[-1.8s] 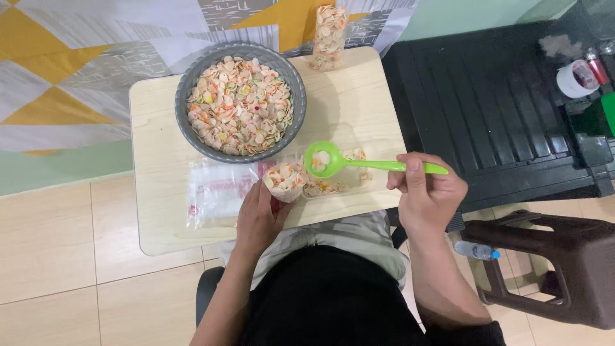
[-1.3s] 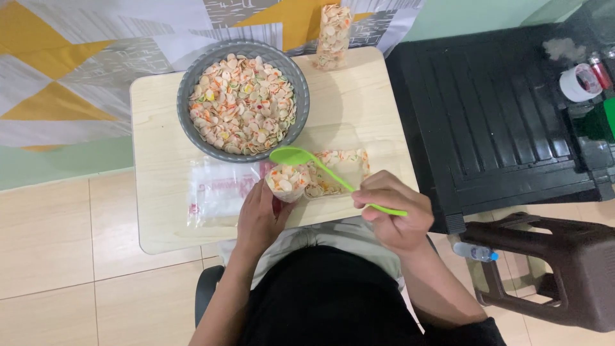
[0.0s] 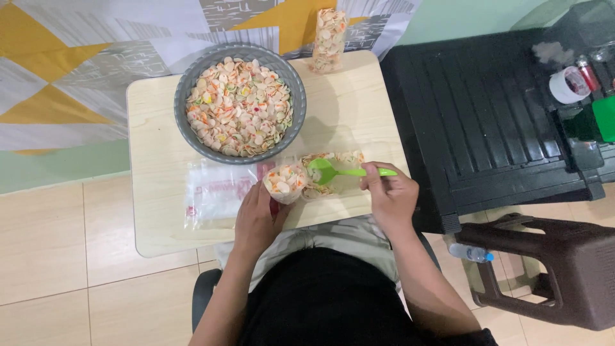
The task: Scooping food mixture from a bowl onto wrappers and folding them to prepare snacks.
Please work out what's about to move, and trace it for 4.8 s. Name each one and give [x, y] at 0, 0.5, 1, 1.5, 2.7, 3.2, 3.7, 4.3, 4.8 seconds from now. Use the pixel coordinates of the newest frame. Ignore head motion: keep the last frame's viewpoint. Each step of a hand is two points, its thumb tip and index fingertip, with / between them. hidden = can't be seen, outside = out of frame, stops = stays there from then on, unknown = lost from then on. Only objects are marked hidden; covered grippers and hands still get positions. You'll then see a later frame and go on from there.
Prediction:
green plastic ladle: [346, 172] [363, 163] [334, 171] [333, 167] [366, 163] [337, 168] [357, 171] [370, 165] [370, 165]
left hand: [296, 203]/[271, 179] [296, 204]/[271, 178] [295, 204]/[271, 177] [295, 205]/[271, 178] [297, 203]/[272, 178] [297, 203]/[272, 178] [297, 207]/[270, 178] [287, 205]/[270, 180] [255, 212]/[261, 186]
right hand: [368, 166]/[362, 168] [411, 155]/[399, 155] [371, 197]/[357, 188] [351, 188]/[340, 185] [411, 156]/[396, 155] [369, 189]/[359, 182] [388, 161]/[380, 161] [340, 166]/[337, 155] [286, 166]/[290, 169]

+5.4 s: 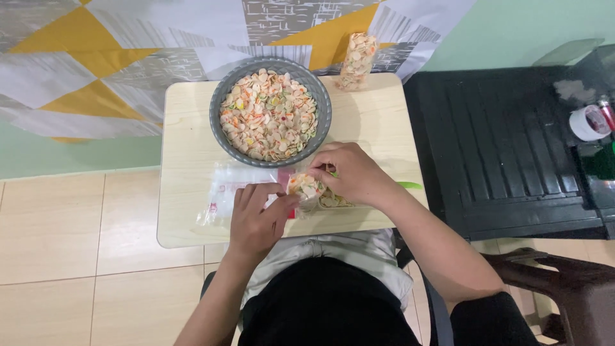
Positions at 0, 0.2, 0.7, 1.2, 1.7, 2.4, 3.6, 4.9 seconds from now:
clear bag of crackers: [305, 190] [305, 192] [328, 170] [400, 82] [389, 63] [385, 66] [386, 62] [386, 59]
left hand: [296, 200]/[298, 199] [291, 201]/[297, 204] [304, 174]/[308, 178] [382, 67]/[380, 68] [372, 39]/[377, 44] [367, 46]/[375, 37] [354, 29]/[356, 26] [363, 74]/[342, 66]
right hand: [309, 171]/[310, 177] [312, 171]/[313, 178] [348, 145]/[346, 152] [431, 67]/[426, 75] [417, 45]/[411, 49] [411, 39]/[405, 49] [421, 51]/[411, 54] [368, 80]/[391, 62]

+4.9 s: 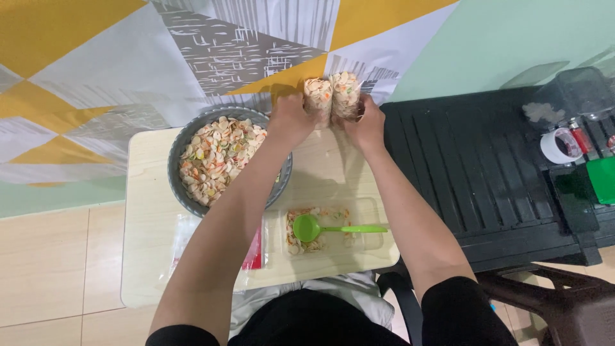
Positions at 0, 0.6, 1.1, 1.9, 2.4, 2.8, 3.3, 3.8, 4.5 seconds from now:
green plastic ladle: [334, 229] [334, 229] [334, 229] [325, 233] [319, 249] [318, 247] [253, 185] [272, 176] [338, 220]
left hand: [321, 116]/[302, 106] [312, 114]/[295, 108] [301, 121]/[280, 100] [238, 259]/[240, 249] [244, 262]/[242, 249] [242, 267]/[234, 251] [243, 248]/[241, 246] [240, 245]/[240, 239] [234, 262]/[235, 260]
right hand: [330, 118]/[353, 98] [323, 119]/[351, 96] [360, 124]/[378, 108] [359, 227]/[364, 211] [351, 225]/[344, 223] [353, 226]/[348, 226] [268, 177]/[264, 175] [296, 152]/[291, 157] [380, 195]/[372, 201]

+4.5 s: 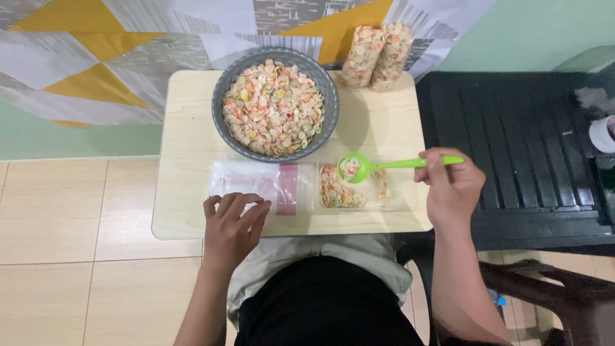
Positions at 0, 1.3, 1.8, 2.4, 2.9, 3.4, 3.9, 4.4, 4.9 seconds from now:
green plastic ladle: [389, 164] [302, 123] [323, 117] [348, 123] [363, 170] [382, 172] [384, 185] [305, 126] [318, 103]
left hand: [266, 208]/[269, 205] [266, 199]/[276, 186] stops
right hand: [429, 151]/[419, 157] [305, 117]/[305, 118] [339, 104]/[334, 108] [388, 107]/[379, 108] [380, 185]/[372, 186] [396, 179]/[391, 178] [402, 177]/[397, 181] [315, 132]/[310, 125] [321, 93]/[319, 94]

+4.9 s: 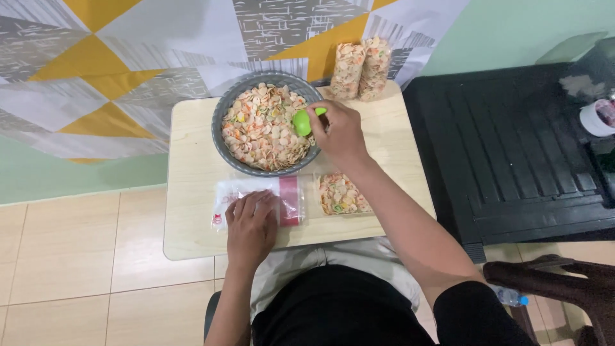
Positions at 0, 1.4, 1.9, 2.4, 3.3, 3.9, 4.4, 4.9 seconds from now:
green plastic ladle: [307, 117] [374, 175] [373, 165] [298, 141] [327, 126] [369, 175] [381, 183] [302, 142]
right hand: [309, 108]/[308, 109] [394, 188]/[385, 185] [399, 174]/[392, 170] [303, 145]/[297, 139] [352, 108]/[346, 111] [386, 181]/[378, 181] [396, 187]/[387, 190] [316, 148]/[308, 143]

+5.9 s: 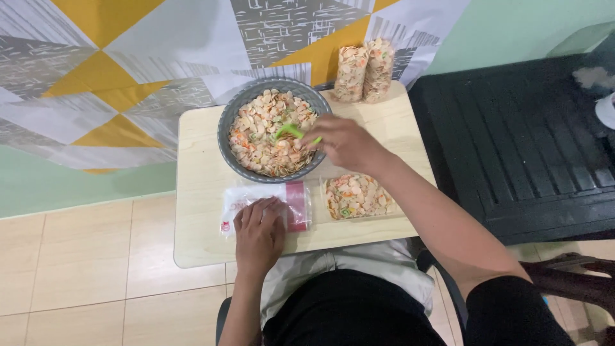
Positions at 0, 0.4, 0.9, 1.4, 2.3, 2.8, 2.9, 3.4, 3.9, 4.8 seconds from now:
green plastic ladle: [297, 133] [312, 131] [329, 129] [381, 179] [372, 161] [306, 143] [317, 126] [302, 135] [317, 133] [372, 189]
right hand: [312, 142]/[299, 143] [320, 123]/[315, 125] [356, 110]/[349, 112] [397, 185]/[389, 186] [402, 167]/[396, 162] [310, 142]/[305, 140] [322, 127]/[317, 123] [303, 140]/[299, 137] [334, 121]/[329, 123] [391, 200]/[381, 199]

